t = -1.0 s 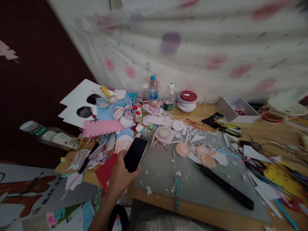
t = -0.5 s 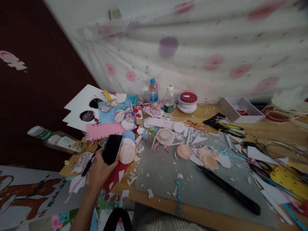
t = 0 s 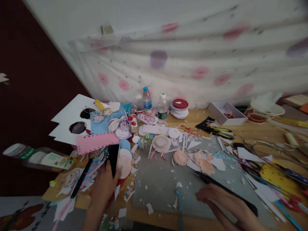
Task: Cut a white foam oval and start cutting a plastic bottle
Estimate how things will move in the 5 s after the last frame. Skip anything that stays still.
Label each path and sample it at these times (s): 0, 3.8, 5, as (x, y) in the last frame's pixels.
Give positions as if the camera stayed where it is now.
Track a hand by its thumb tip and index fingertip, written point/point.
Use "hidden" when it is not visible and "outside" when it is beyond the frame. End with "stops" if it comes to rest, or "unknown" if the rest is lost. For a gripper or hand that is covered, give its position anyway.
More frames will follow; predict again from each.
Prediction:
blue hot glue gun: (295, 176) hidden outside
left hand: (118, 168)/(108, 162) (146, 180)/(144, 171) (188, 162)/(183, 148)

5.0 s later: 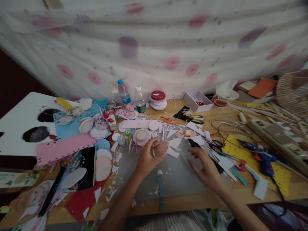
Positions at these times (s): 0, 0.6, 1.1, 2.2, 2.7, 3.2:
peach foam disc with pins: (162, 148) (161, 171) (145, 163) (140, 165) (140, 165) (129, 156)
white box with red pincushion: (198, 101) (198, 101) (198, 101) (197, 101) (194, 103) (176, 153)
left hand: (164, 152)/(160, 140) (156, 177)/(160, 173) (137, 170)/(142, 164) (92, 186)/(95, 175) unknown
right hand: (190, 159)/(188, 151) (161, 176)/(160, 170) (166, 166)/(161, 160) (190, 110)/(192, 107) (199, 111)/(200, 113) (201, 167)/(197, 169)

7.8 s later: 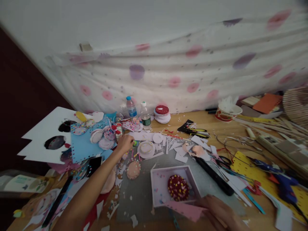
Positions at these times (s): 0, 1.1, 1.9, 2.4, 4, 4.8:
pink perforated foam sheet: hidden hidden (168, 188) (170, 195) (62, 208) (175, 201)
small green one-eyed toy: (135, 144) (163, 194) (134, 187) (133, 184) hidden hidden
left hand: (137, 140)/(135, 137) (157, 197)/(161, 188) (130, 191)/(134, 182) (165, 222)/(167, 205) outside (168, 209)/(168, 197)

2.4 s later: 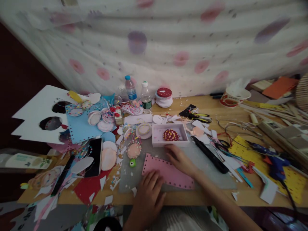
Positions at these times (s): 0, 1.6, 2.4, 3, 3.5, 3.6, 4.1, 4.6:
black utility knife: (211, 155) (211, 155) (211, 158) (171, 165) (171, 169) (171, 169) (186, 182) (228, 183)
pink perforated foam sheet: (167, 173) (63, 183) (172, 177) (169, 178) stops
left hand: (162, 194)/(165, 180) (73, 208)/(64, 204) (165, 183)/(166, 173) (164, 181)/(158, 160) (165, 179)/(158, 160) (165, 179)/(158, 160) (162, 179)/(156, 160) (159, 173)/(154, 157)
right hand: (168, 154)/(163, 150) (185, 168)/(184, 158) (211, 165)/(215, 162) (175, 169)/(166, 156) (176, 172)/(164, 158) (178, 174)/(165, 159) (204, 200)/(182, 175) (237, 192)/(221, 170)

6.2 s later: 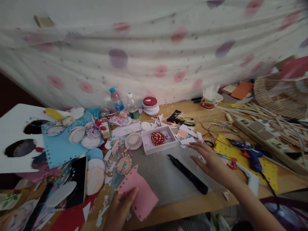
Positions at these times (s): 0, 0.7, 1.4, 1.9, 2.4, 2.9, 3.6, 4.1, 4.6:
black utility knife: (189, 175) (189, 175) (183, 172) (187, 158) (194, 160) (194, 160) (194, 160) (193, 154) (188, 163)
white box with red pincushion: (159, 139) (148, 173) (135, 162) (135, 162) (151, 152) (157, 149) (179, 122) stops
pink perforated foam sheet: (138, 192) (146, 213) (152, 199) (157, 182) (154, 187) (148, 193) (124, 147) stops
white foam oval: (146, 126) (146, 126) (146, 126) (146, 126) (146, 126) (146, 126) (147, 126) (148, 132) (145, 169)
left hand: (136, 189)/(132, 189) (134, 208)/(137, 207) (137, 198)/(137, 185) (143, 171)/(143, 158) (140, 178)/(138, 174) (133, 178)/(131, 167) (148, 128)/(146, 120) (151, 131)/(150, 123) (145, 165)/(149, 159)
right hand: (192, 155)/(187, 147) (163, 182)/(159, 186) (182, 177)/(184, 168) (188, 161)/(189, 154) (175, 163)/(169, 160) (175, 160)/(172, 159) (187, 137)/(187, 131) (193, 158)/(194, 154) (186, 172)/(184, 168)

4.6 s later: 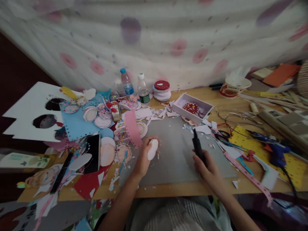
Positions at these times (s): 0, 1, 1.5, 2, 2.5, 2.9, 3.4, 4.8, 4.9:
black utility knife: (198, 148) (188, 153) (183, 155) (166, 169) (182, 157) (187, 160) (180, 162) (185, 154) (188, 155)
white foam oval: (153, 150) (156, 163) (155, 163) (155, 164) (153, 162) (153, 161) (151, 163) (155, 172) (155, 166)
left hand: (154, 144)/(158, 140) (162, 165)/(160, 153) (161, 167)/(160, 153) (161, 166)/(161, 154) (158, 159)/(161, 154) (158, 160)/(161, 153) (149, 160)/(156, 152) (156, 170)/(160, 161) (153, 169)/(159, 159)

